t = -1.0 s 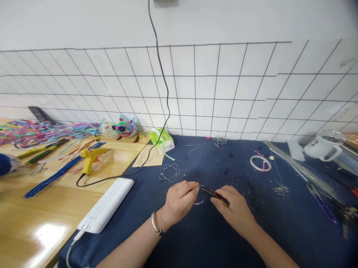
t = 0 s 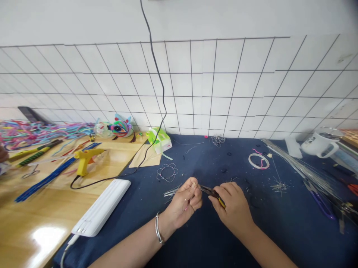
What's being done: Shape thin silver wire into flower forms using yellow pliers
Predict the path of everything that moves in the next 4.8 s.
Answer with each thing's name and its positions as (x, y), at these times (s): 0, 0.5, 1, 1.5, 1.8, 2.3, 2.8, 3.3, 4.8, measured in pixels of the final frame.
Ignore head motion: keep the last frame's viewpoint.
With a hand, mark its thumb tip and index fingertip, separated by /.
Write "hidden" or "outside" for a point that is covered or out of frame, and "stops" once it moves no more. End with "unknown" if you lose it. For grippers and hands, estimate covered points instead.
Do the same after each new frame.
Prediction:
left hand: (196, 183)/(196, 187) (197, 185)/(198, 189) (197, 184)/(198, 188) (191, 183)/(193, 188) (192, 186)/(194, 189) (195, 188)/(197, 190) (194, 188)/(197, 190) (195, 188)/(196, 193) (197, 195)/(199, 194)

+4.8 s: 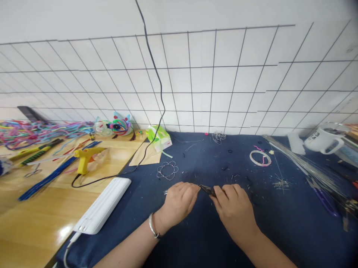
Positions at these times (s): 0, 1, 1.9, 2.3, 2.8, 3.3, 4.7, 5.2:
left hand: (196, 193)/(199, 193) (191, 181)/(191, 186) (191, 182)/(192, 186) (192, 182)/(192, 187) (192, 182)/(192, 186) (190, 180)/(190, 185) (192, 178)/(192, 183) (196, 181)/(196, 185)
right hand: (216, 196)/(215, 189) (212, 202)/(209, 197) (214, 200)/(213, 195) (213, 202)/(212, 196) (213, 201)/(212, 194) (214, 198)/(213, 196) stops

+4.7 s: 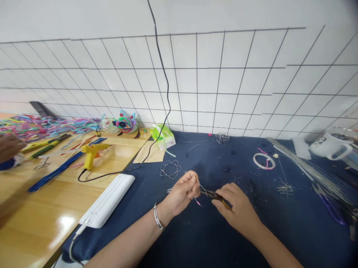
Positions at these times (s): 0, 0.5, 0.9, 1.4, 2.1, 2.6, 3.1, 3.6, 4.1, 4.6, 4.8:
yellow-handled pliers: (216, 197) (216, 196) (217, 191) (215, 192) (217, 191) (217, 191) (216, 191) (214, 189) (211, 187) (207, 183) (205, 181)
silver wire ring with pink beads: (200, 194) (199, 200) (208, 193) (207, 191) (205, 194) (204, 193) (204, 191) (203, 191) (200, 186) (196, 183) (194, 182)
left hand: (196, 178)/(196, 183) (200, 181)/(200, 186) (202, 183)/(202, 183) (210, 194)/(205, 185) (204, 185)/(207, 185) (202, 182)/(205, 184) (201, 182)/(204, 185) (200, 181)/(203, 186) (196, 179)/(200, 184) (191, 176)/(195, 179) (190, 175)/(194, 178)
right hand: (217, 200)/(215, 198) (217, 199)/(216, 197) (220, 195)/(220, 193) (221, 197)/(219, 189) (221, 194)/(220, 188) (219, 194)/(220, 190) (217, 194)/(218, 191) (216, 194)/(216, 188) (212, 191)/(212, 186) (207, 186)/(208, 180) (206, 185)/(206, 178)

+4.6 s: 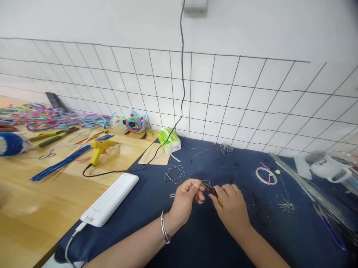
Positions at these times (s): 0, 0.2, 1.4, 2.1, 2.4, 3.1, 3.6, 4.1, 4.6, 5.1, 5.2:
yellow-handled pliers: (213, 191) (212, 189) (210, 187) (210, 187) (210, 187) (207, 189) (221, 187) (226, 182) (217, 190) stops
right hand: (214, 195)/(214, 189) (212, 194)/(213, 187) (219, 191)/(212, 182) (212, 190)/(213, 185) (212, 191)/(212, 183) (212, 193)/(209, 184) (221, 189)/(220, 185) (225, 187)/(225, 182) (218, 193)/(219, 191) stops

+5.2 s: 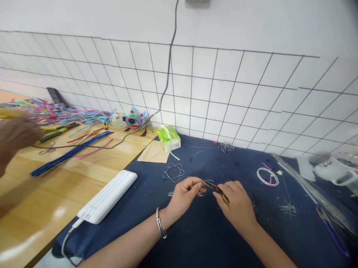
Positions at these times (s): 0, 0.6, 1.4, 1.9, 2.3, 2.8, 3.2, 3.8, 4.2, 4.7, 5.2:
yellow-handled pliers: (218, 190) (217, 190) (214, 191) (208, 181) (206, 178) (207, 180) (206, 181) stops
silver wire ring with pink beads: (205, 188) (204, 186) (203, 187) (197, 178) stops
left hand: (201, 184)/(204, 183) (202, 183)/(205, 185) (203, 184)/(206, 186) (196, 177)/(201, 180) (193, 173)/(199, 175) (196, 175)/(200, 176) stops
right hand: (218, 192)/(218, 190) (219, 193)/(219, 191) (216, 194)/(217, 191) (210, 185)/(211, 182) (207, 182)/(208, 178) stops

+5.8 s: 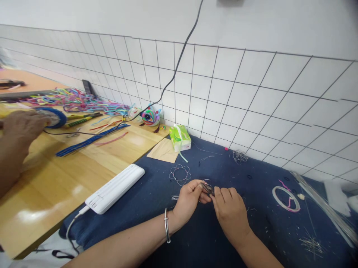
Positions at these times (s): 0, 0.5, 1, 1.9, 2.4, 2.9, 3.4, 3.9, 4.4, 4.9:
yellow-handled pliers: (211, 192) (223, 187) (224, 195) (226, 189) stops
silver wire ring with pink beads: (205, 186) (204, 186) (211, 202) (209, 205) (208, 208) (209, 209) (211, 205) (211, 207) (209, 206) (213, 212)
left hand: (206, 183)/(208, 185) (202, 180)/(205, 181) (211, 192)/(215, 194) (213, 196)/(213, 202) (213, 198)/(210, 205) (213, 202)/(211, 209) (213, 197)/(215, 204) (215, 199)/(220, 204) (210, 193)/(207, 199) (212, 200)/(210, 206)
right hand: (216, 197)/(215, 189) (222, 190)/(221, 187) (223, 189)/(218, 193) (218, 197)/(218, 203) (218, 200)/(218, 206) (217, 201)/(217, 206) (219, 197)/(217, 201) (221, 199)/(216, 200) (222, 192)/(216, 194) (219, 195)/(219, 202)

